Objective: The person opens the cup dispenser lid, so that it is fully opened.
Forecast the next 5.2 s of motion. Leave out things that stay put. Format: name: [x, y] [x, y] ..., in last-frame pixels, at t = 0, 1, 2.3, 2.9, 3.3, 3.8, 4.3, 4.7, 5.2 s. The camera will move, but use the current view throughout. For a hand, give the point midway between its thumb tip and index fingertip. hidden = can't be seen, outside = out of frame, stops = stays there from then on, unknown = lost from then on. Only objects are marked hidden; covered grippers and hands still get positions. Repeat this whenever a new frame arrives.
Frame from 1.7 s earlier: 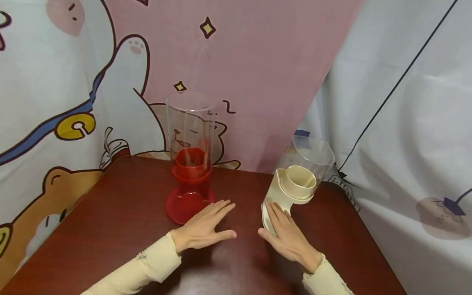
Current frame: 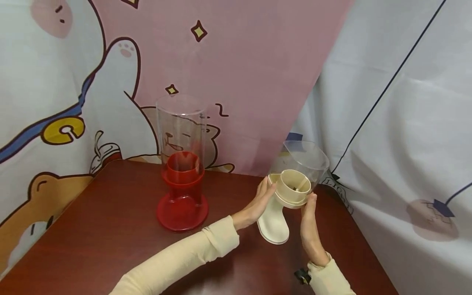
cream cup dispenser base: [281, 203] [278, 202] [273, 199] [274, 200] [275, 201] [276, 202] [275, 201] [275, 201] [272, 210]
short clear dispenser cover: [299, 168] [297, 166] [290, 166] [292, 167] [292, 167] [294, 167] [293, 167] [294, 167] [292, 174]
left hand: [275, 180] [272, 184] [278, 188] [279, 190] [279, 192] [279, 192] [278, 191] [279, 191] [276, 200]
right hand: [317, 191] [315, 197] [315, 156] [315, 158] [314, 160] [316, 159] [316, 162] [317, 160] [316, 169]

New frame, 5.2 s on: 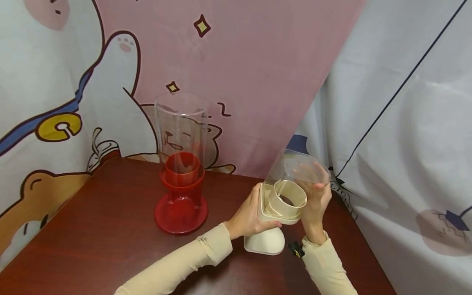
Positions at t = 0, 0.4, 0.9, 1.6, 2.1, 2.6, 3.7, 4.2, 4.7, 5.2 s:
cream cup dispenser base: [274, 216] [270, 226] [270, 227] [270, 226] [270, 226] [271, 226] [271, 222] [272, 223] [270, 224] [275, 226]
short clear dispenser cover: [297, 179] [292, 188] [294, 190] [337, 168] [328, 184] [322, 189] [321, 192] stops
left hand: [279, 204] [271, 216] [273, 216] [273, 216] [273, 216] [273, 216] [273, 213] [273, 213] [270, 212] [264, 217]
right hand: [322, 175] [317, 186] [319, 189] [383, 159] [352, 173] [338, 184] [338, 188] [333, 188] [345, 184] [287, 175]

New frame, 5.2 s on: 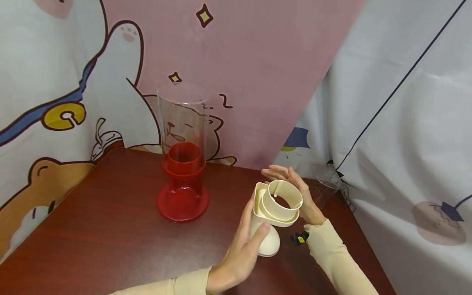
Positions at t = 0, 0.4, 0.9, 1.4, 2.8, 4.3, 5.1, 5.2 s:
cream cup dispenser base: [273, 216] [270, 213] [268, 204] [279, 189] [277, 175] stops
left hand: [263, 206] [263, 187] [266, 165] [278, 156] [262, 155] [160, 151] [167, 177] [158, 170]
right hand: [286, 167] [287, 175] [303, 179] [309, 168] [327, 180] [211, 157] stops

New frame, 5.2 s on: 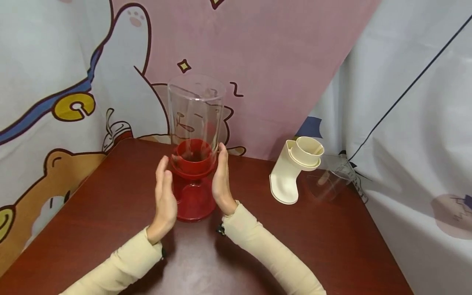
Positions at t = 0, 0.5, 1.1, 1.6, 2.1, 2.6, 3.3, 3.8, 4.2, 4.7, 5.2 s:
red cup dispenser base: [194, 179] [191, 180] [189, 189] [189, 190] [190, 191] stops
tall clear cylindrical dispenser cover: [196, 123] [193, 125] [190, 131] [190, 134] [187, 134] [198, 137] [193, 135] [189, 136] [190, 135] [229, 116] [245, 139]
left hand: [171, 163] [173, 153] [179, 177] [185, 176] [188, 178] stops
right hand: [225, 148] [216, 164] [215, 156] [211, 120] [206, 124] [217, 128] [211, 119] [209, 126] [208, 114] [256, 101] [269, 124]

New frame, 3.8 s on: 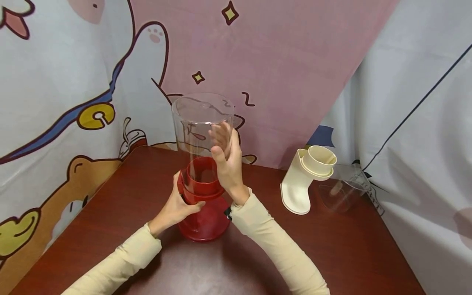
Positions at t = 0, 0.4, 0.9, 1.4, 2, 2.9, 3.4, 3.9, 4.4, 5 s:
tall clear cylindrical dispenser cover: [204, 143] [205, 143] [241, 124] [257, 147] [250, 161] stops
left hand: [202, 186] [202, 186] [202, 187] [203, 187] [203, 188] [203, 188] [202, 188] [192, 181] [183, 191] [179, 178]
right hand: [224, 134] [223, 122] [268, 110] [281, 132] [265, 152] [265, 156] [265, 161] [258, 162] [219, 149] [214, 168]

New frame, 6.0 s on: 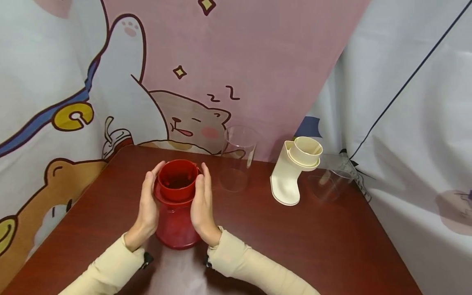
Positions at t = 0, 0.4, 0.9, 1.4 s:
red cup dispenser base: [177, 203] [178, 200] [179, 168] [179, 159]
left hand: [161, 169] [163, 163] [166, 136] [167, 127]
right hand: [205, 170] [204, 167] [201, 141] [201, 132]

